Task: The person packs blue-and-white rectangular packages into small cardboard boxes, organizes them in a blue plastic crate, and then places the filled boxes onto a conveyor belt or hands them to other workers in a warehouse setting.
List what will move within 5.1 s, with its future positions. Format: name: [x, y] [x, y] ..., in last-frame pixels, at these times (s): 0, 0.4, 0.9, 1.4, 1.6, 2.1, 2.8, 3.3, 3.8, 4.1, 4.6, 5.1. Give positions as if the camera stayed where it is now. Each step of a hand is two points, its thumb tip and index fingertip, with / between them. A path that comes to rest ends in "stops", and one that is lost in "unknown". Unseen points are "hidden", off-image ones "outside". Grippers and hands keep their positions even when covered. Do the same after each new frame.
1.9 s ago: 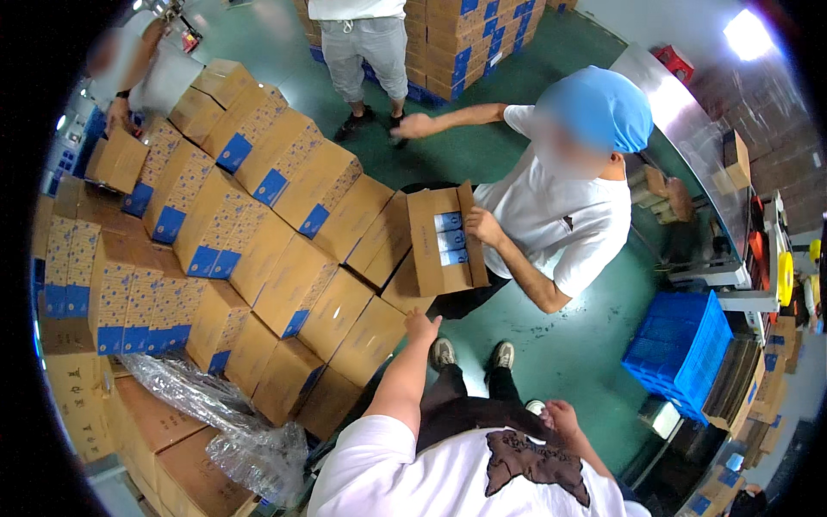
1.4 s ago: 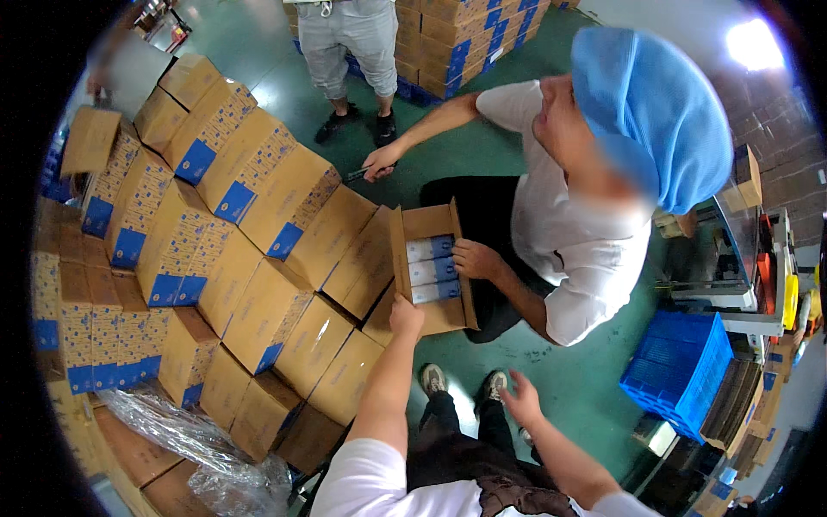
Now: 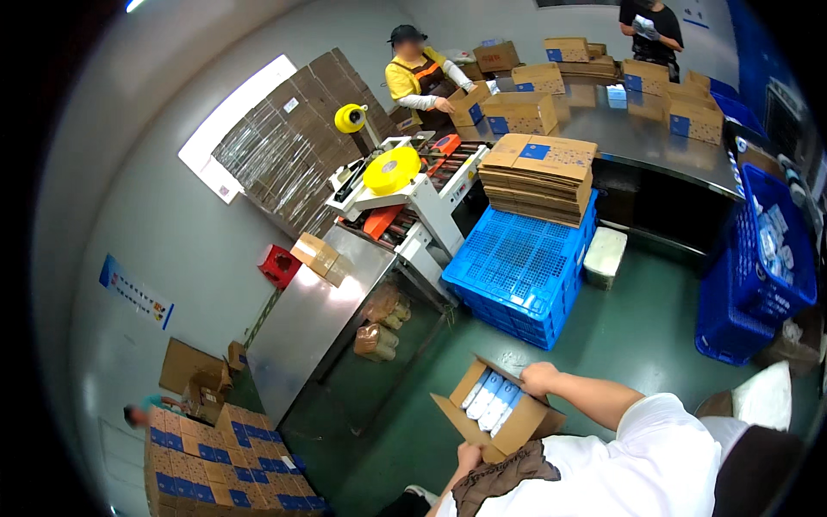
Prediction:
open cardboard box: [498, 407] [507, 302] [530, 237] [527, 236] [524, 234] [532, 248] [490, 200] [490, 200] [490, 200] [490, 200] [490, 200] [514, 215]
blue-and-white wipes pack: hidden hidden hidden hidden [520, 284] [531, 293] [478, 228] [444, 260] [445, 268] [476, 235] [516, 220] [516, 235]
left hand: [483, 442]/[480, 442] [492, 339]/[492, 338] [500, 265]/[504, 263] [542, 276]/[510, 293] [532, 290]/[513, 297] [548, 305]/[533, 306] [506, 248]/[474, 250] [451, 300]/[443, 284] [453, 309]/[444, 299] [473, 267]/[479, 273] [514, 248]/[526, 248] [539, 286]/[532, 288]
right hand: [526, 386]/[529, 384] [545, 293]/[551, 297] [545, 273]/[545, 272] [555, 231]/[555, 233] [553, 223]/[553, 222] [514, 288]/[517, 288] [482, 206]/[480, 211] [462, 270]/[448, 256] [458, 276]/[454, 266] [483, 243]/[480, 248] [542, 234]/[519, 229] [526, 256]/[529, 264]

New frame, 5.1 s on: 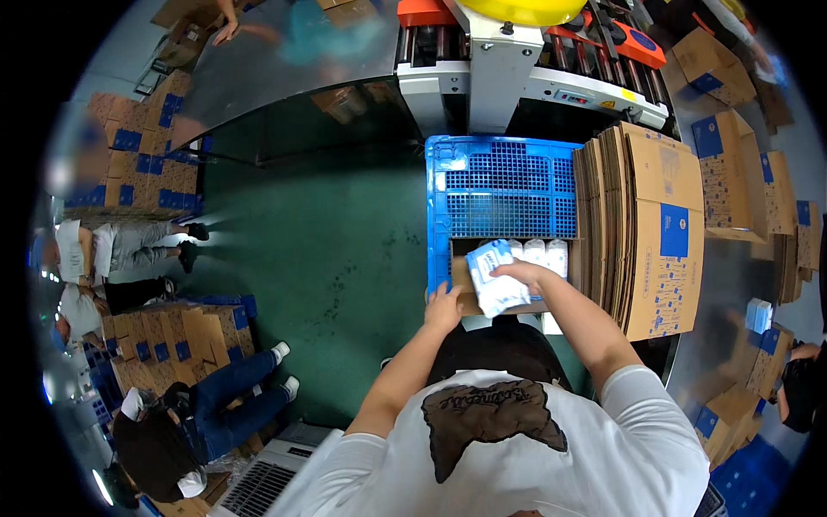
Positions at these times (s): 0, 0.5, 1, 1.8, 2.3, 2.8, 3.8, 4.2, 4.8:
blue-and-white wipes pack: [496, 277] [464, 269] stops
blue-and-white wipes pack: [490, 258] [490, 258] [485, 275] [413, 304] [312, 305] [450, 242] [493, 268] stops
blue-and-white wipes pack: [514, 249] [514, 249] [514, 249] [514, 249] [514, 249] [514, 249] [514, 249] [514, 249] [514, 275]
left hand: [460, 303]/[457, 291] [455, 310]/[454, 308] [455, 312]/[454, 307] [417, 308]/[411, 260] [313, 282]/[338, 259] [436, 203]/[451, 213] [452, 294]/[447, 278] stops
right hand: [491, 275]/[487, 276] [463, 299]/[464, 280] [485, 250]/[493, 252] [458, 270]/[452, 257] [338, 303]/[364, 251] [453, 228]/[472, 214] [487, 282]/[497, 269] [485, 276]/[491, 268] [509, 250]/[514, 250]

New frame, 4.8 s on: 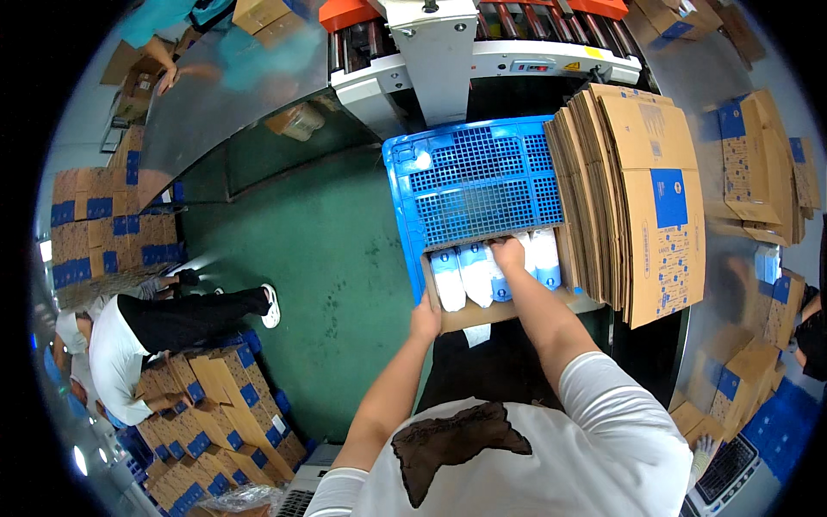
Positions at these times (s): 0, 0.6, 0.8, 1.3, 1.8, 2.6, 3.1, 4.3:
blue-and-white wipes pack: [474, 274] [474, 274] [474, 274] [474, 274] [474, 274] [485, 272] [481, 266] [457, 275]
blue-and-white wipes pack: [500, 273] [458, 321] [398, 354] [296, 340] [337, 255] [552, 284] [552, 283] [483, 273]
left hand: [435, 305]/[425, 287] [401, 289]/[466, 293] [381, 338]/[422, 304] [293, 322]/[292, 299] [309, 203]/[337, 216] [482, 298]/[467, 272] [497, 298]/[500, 281] [465, 312]/[471, 292]
right hand: [492, 244]/[498, 242] [485, 358]/[482, 353] [467, 347]/[471, 309] [311, 339]/[326, 292] [329, 217]/[349, 213] [554, 289]/[554, 266] [553, 289]/[554, 265] [487, 270]/[488, 265]

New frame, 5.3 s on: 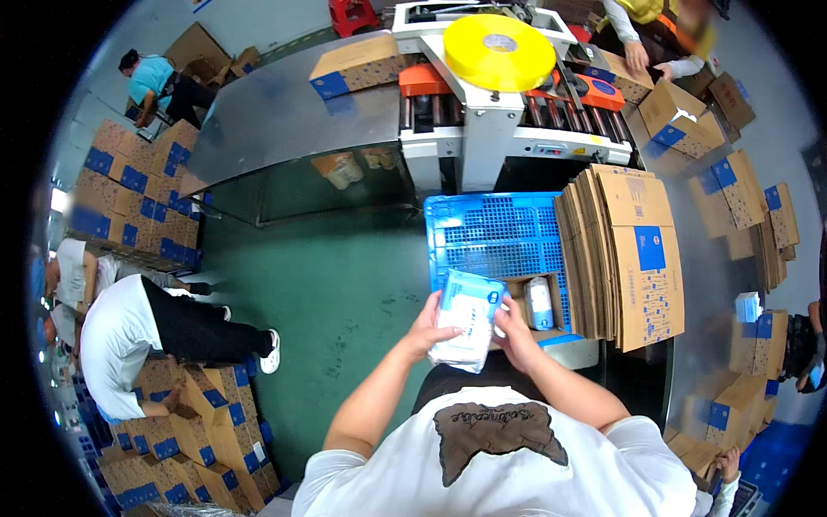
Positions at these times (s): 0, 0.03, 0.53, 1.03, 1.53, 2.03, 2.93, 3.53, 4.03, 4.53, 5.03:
blue-and-white wipes pack: [488, 321] [487, 321] [477, 326] [487, 318] [494, 312] [498, 309] stops
blue-and-white wipes pack: [467, 319] [464, 320] [343, 301] [496, 287] [525, 321] [519, 312] [516, 308] [516, 314] [516, 314] [516, 314] [515, 304]
blue-and-white wipes pack: [540, 304] [540, 304] [540, 304] [540, 304] [540, 304] [540, 304] [540, 301] [440, 310] [321, 264] [415, 245] [545, 320]
left hand: [462, 329]/[453, 292] [459, 329]/[445, 293] [325, 307]/[343, 292] [468, 257]/[480, 271] [505, 337]/[509, 320] [495, 343]/[501, 327] [516, 314]/[515, 318] [429, 318]/[414, 290] [292, 243]/[307, 254] [399, 235]/[390, 236] [512, 343]/[521, 323]
right hand: [493, 314]/[497, 303] [481, 311]/[485, 300] [343, 305]/[363, 279] [490, 277]/[502, 261] [519, 317]/[525, 301] [521, 333]/[520, 318] [540, 325]/[541, 326] [440, 313]/[449, 283] [306, 249]/[322, 242] [412, 249]/[422, 226] [531, 308]/[554, 296]

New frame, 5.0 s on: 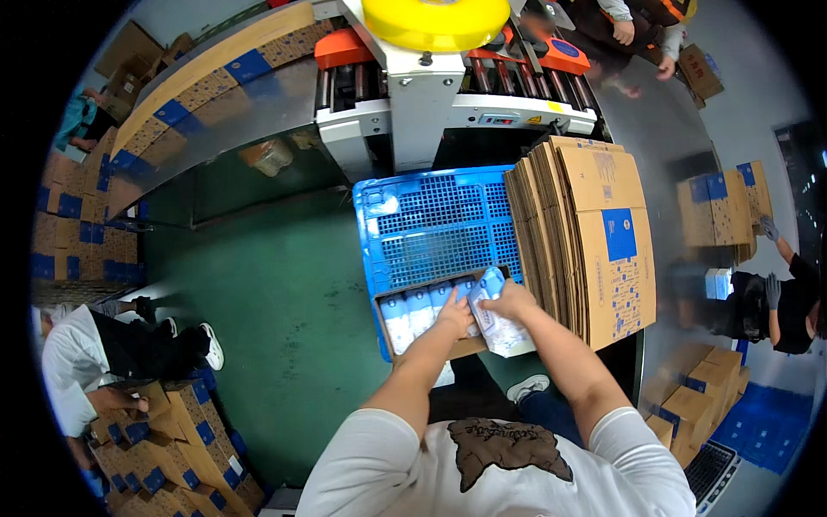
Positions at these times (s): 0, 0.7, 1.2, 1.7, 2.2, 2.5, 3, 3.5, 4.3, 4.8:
open cardboard box: [446, 318] [449, 309] [459, 308] [759, 325] [717, 241] [618, 63] stops
open cardboard box: hidden [479, 207] [479, 207] [479, 207] [479, 207] [479, 207] [440, 221] [452, 323] [442, 316] [452, 322]
blue-and-white wipes pack: [499, 314] [491, 292] [499, 297] [499, 297] [499, 297] hidden hidden hidden hidden hidden
blue-and-white wipes pack: hidden hidden hidden [402, 213] [402, 213] [402, 213] [402, 213] [401, 334] [416, 321] [409, 309]
left hand: [465, 338]/[472, 314] [421, 346]/[416, 320] [375, 340]/[366, 340] [625, 228]/[614, 220] [506, 321]/[504, 312] [417, 353]/[408, 343] [374, 426]/[369, 427] [402, 352]/[393, 346] [404, 325]/[407, 335] [373, 354]/[375, 355]
right hand: [482, 304]/[507, 285] [476, 317]/[476, 305] [521, 307]/[520, 307] [694, 346]/[691, 339] [690, 284]/[686, 283] [625, 171]/[630, 162] [447, 265]/[441, 265] [420, 348]/[427, 342] [433, 318]/[435, 321] [410, 321]/[427, 305]

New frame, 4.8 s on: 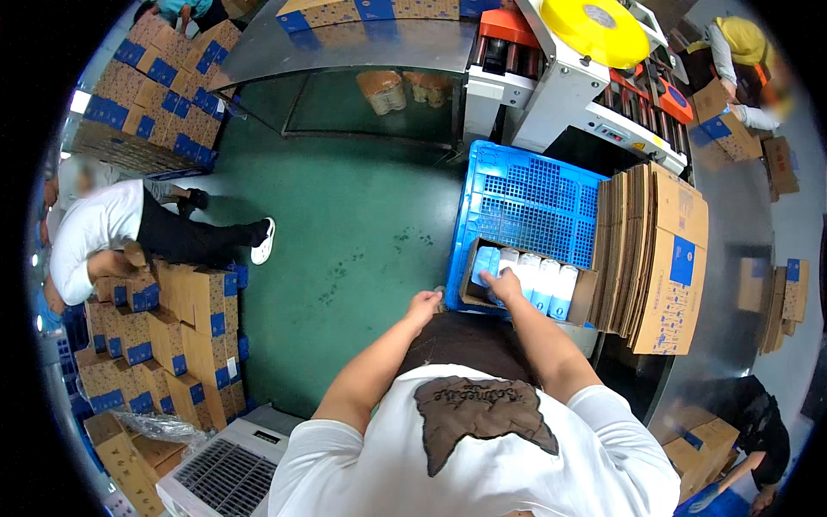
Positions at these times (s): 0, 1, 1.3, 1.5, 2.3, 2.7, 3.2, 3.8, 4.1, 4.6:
blue-and-white wipes pack: [486, 265] [428, 257] [367, 233] [361, 228] [496, 281] [474, 284] stops
blue-and-white wipes pack: [508, 264] [508, 264] [508, 264] [508, 264] [508, 264] [504, 272] [499, 280] [484, 255] [416, 236] [453, 234]
left hand: [443, 292]/[440, 296] [425, 264]/[419, 239] [347, 231]/[350, 222] [337, 223]/[343, 216] [460, 292]/[454, 293] [449, 295]/[446, 303] [454, 295]/[448, 292] [469, 247]/[461, 219] [409, 223]/[403, 214] [434, 214]/[431, 207]
right hand: [484, 275]/[502, 268] [457, 280]/[465, 234] [363, 229]/[381, 211] [353, 221]/[374, 205] [492, 286]/[513, 265] [482, 282]/[494, 276] [505, 271]/[507, 272] [495, 252]/[500, 227] [422, 230]/[441, 213] [451, 235]/[470, 214]

